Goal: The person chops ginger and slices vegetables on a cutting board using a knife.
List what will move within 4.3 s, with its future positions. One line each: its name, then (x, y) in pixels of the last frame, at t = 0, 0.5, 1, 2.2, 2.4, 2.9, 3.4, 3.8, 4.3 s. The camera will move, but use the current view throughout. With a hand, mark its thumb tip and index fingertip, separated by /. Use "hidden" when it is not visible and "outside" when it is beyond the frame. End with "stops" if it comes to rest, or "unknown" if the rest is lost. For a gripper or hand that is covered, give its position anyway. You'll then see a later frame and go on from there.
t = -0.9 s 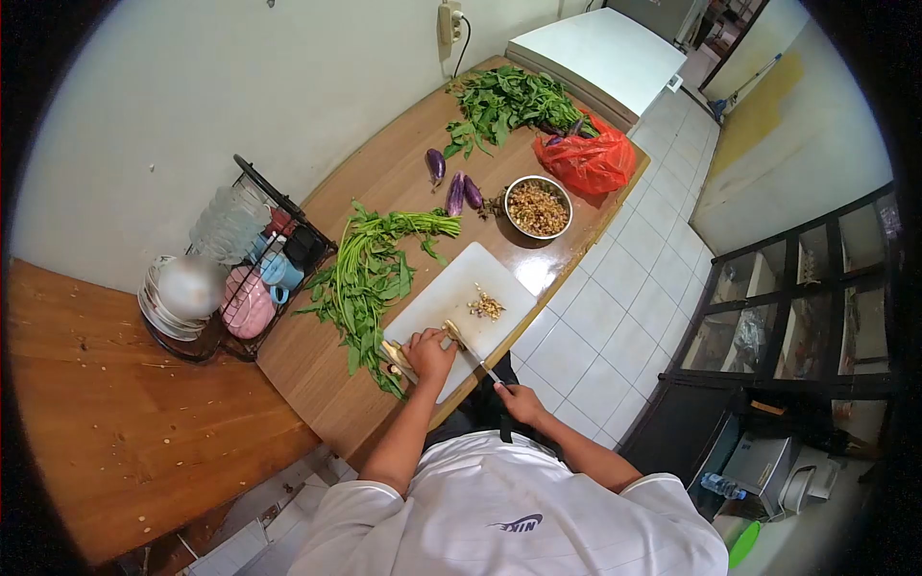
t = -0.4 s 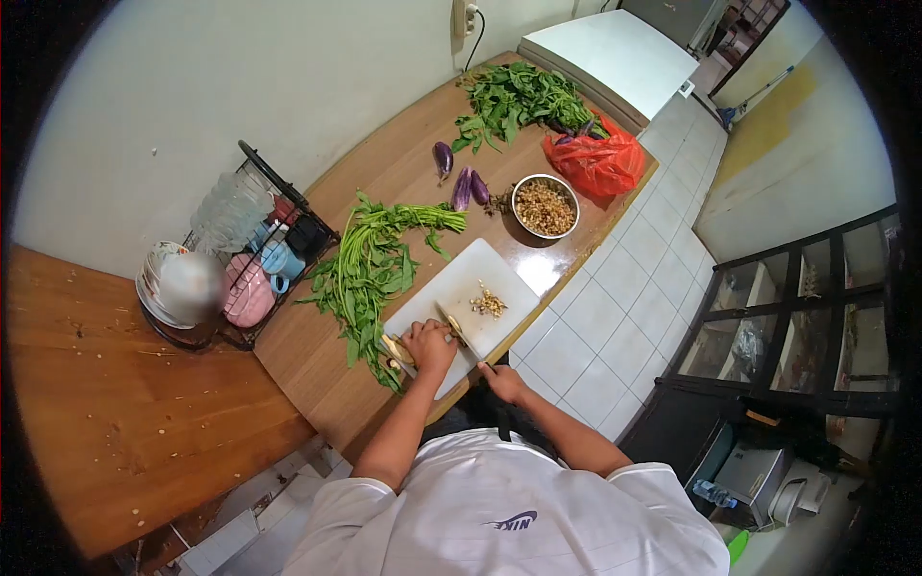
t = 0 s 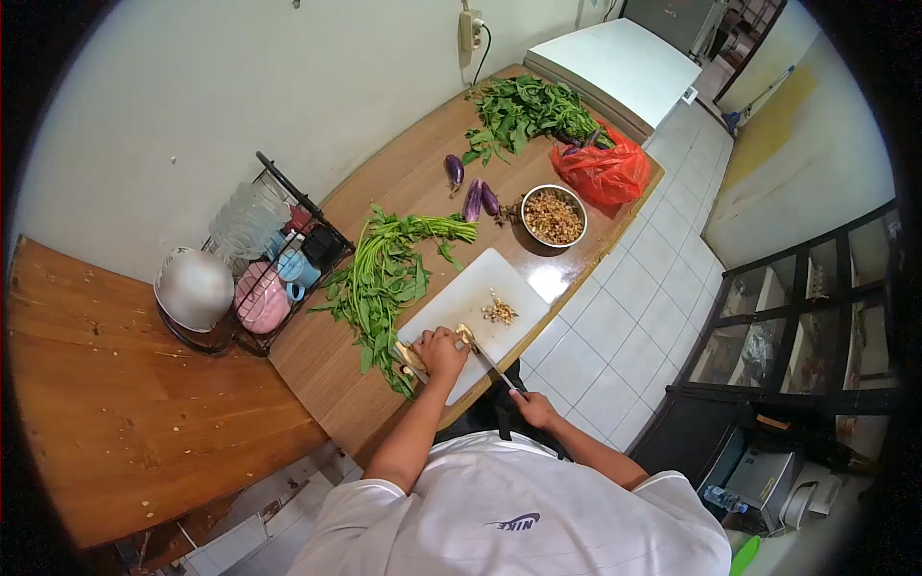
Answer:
right hand: (510, 389)/(518, 406) (500, 373)/(507, 389) (502, 383)/(512, 400) (508, 385)/(517, 400) (506, 385)/(515, 400) (513, 392)/(523, 402) (507, 375)/(516, 389) (513, 387)/(523, 405) (499, 377)/(508, 389)

